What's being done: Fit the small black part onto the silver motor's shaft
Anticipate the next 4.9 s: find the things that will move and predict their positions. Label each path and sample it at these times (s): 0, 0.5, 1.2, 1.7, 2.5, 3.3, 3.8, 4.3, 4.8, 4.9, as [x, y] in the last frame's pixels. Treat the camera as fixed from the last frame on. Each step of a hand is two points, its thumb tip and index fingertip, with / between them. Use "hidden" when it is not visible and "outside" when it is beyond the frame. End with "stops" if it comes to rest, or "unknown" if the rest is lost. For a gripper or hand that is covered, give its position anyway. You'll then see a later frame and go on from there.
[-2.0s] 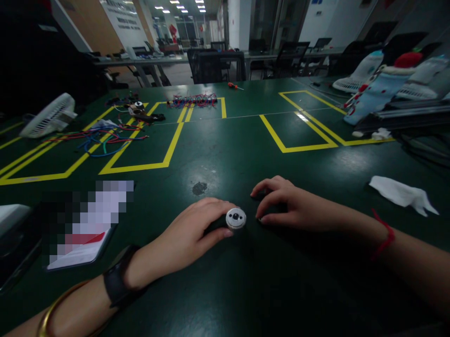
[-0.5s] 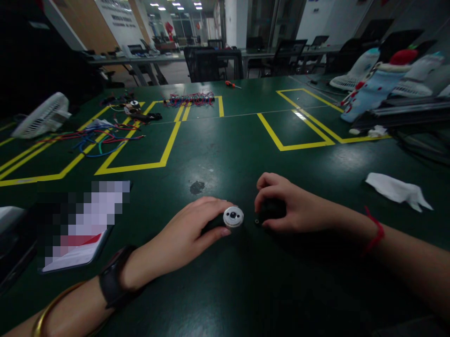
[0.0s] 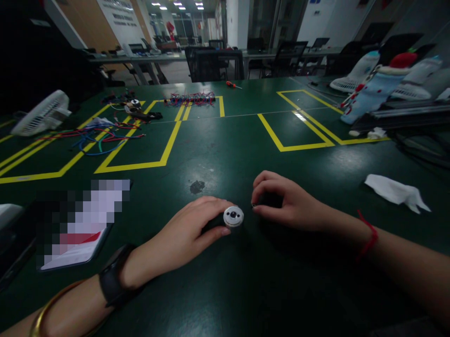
small black ring-shaped part: [253, 207] [234, 213] [234, 215] [234, 215] [237, 213] [254, 222] stops
right hand: [256, 212]/[254, 208] [240, 221]/[234, 213] [270, 167]/[269, 173] [269, 169]/[268, 174] [243, 221]/[237, 211] [260, 229]/[254, 227] [268, 180]/[263, 183] [269, 171]/[264, 179] [263, 210]/[257, 205] [266, 226]/[256, 215]

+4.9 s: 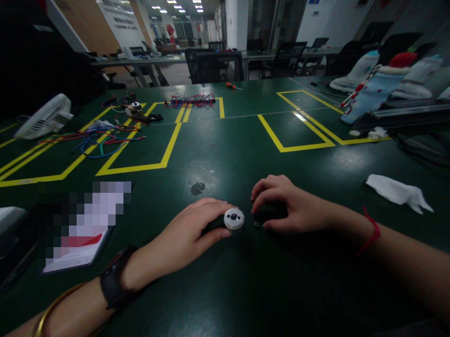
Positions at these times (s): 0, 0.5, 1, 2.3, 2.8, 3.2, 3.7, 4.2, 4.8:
small black ring-shaped part: [256, 224] [247, 199] [236, 216] [234, 216] [235, 214] [242, 200] [256, 225] stops
right hand: [266, 228]/[257, 216] [252, 203]/[248, 199] [248, 219]/[235, 214] [269, 168]/[266, 172] [243, 219]/[234, 211] [247, 206]/[242, 203] [262, 231]/[255, 229] [275, 163]/[273, 175] [262, 199]/[260, 200]

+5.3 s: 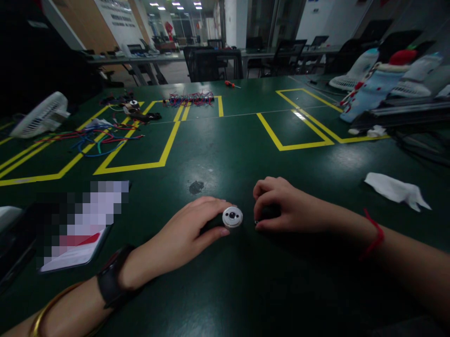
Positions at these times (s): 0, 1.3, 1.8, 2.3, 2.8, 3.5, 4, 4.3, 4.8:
small black ring-shaped part: [256, 223] [233, 215] [233, 215] [233, 215] [233, 209] [257, 219] stops
right hand: [261, 231]/[259, 223] [274, 165]/[270, 163] [271, 168]/[268, 166] [251, 205]/[242, 204] [239, 211]/[233, 209] [263, 216]/[254, 218] [275, 162]/[273, 162] [273, 165]/[270, 165] [263, 229]/[260, 219]

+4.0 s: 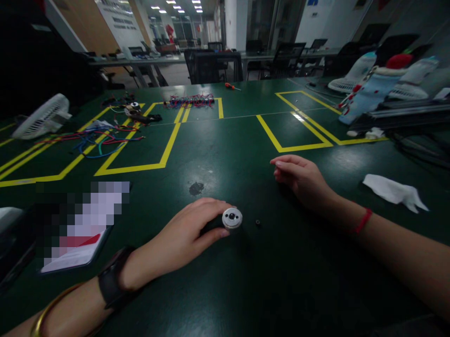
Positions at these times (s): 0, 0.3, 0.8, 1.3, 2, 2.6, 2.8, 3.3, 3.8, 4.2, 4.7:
small black ring-shaped part: [257, 223] [257, 223] [257, 223] [234, 211] [233, 216] stops
right hand: [274, 163]/[272, 163] [272, 166]/[269, 166] [263, 230]/[259, 220] [237, 217]/[235, 211] [271, 162]/[268, 173] [272, 161]/[269, 172] [270, 163]/[267, 175] [267, 167]/[265, 176] [254, 192]/[250, 191] [236, 222]/[231, 213] [235, 220]/[232, 213]

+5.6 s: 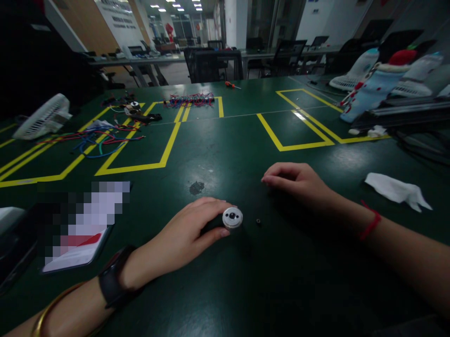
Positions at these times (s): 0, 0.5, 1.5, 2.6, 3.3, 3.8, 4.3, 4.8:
small black ring-shaped part: [258, 222] [258, 222] [249, 212] [233, 216] [233, 216] [232, 215] [257, 219] [258, 222]
right hand: [266, 181]/[264, 182] [269, 168]/[270, 173] [255, 219]/[249, 213] [275, 158]/[273, 165] [261, 175]/[261, 180] [237, 222]/[231, 218] [262, 223]/[256, 221] [262, 223]/[251, 217]

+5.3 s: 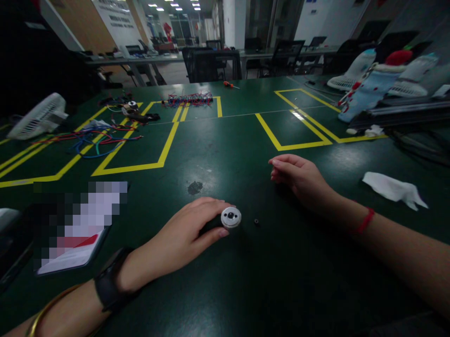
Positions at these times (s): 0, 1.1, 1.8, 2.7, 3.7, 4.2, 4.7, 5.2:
small black ring-shaped part: [257, 222] [248, 210] [232, 214] [231, 215] [231, 215] [230, 212] [254, 222] [256, 222]
right hand: [272, 161]/[270, 163] [252, 216]/[248, 211] [237, 220]/[231, 214] [271, 161]/[270, 166] [252, 191]/[251, 193] [236, 214]/[233, 211] [258, 226]/[254, 226] [269, 167]/[268, 169]

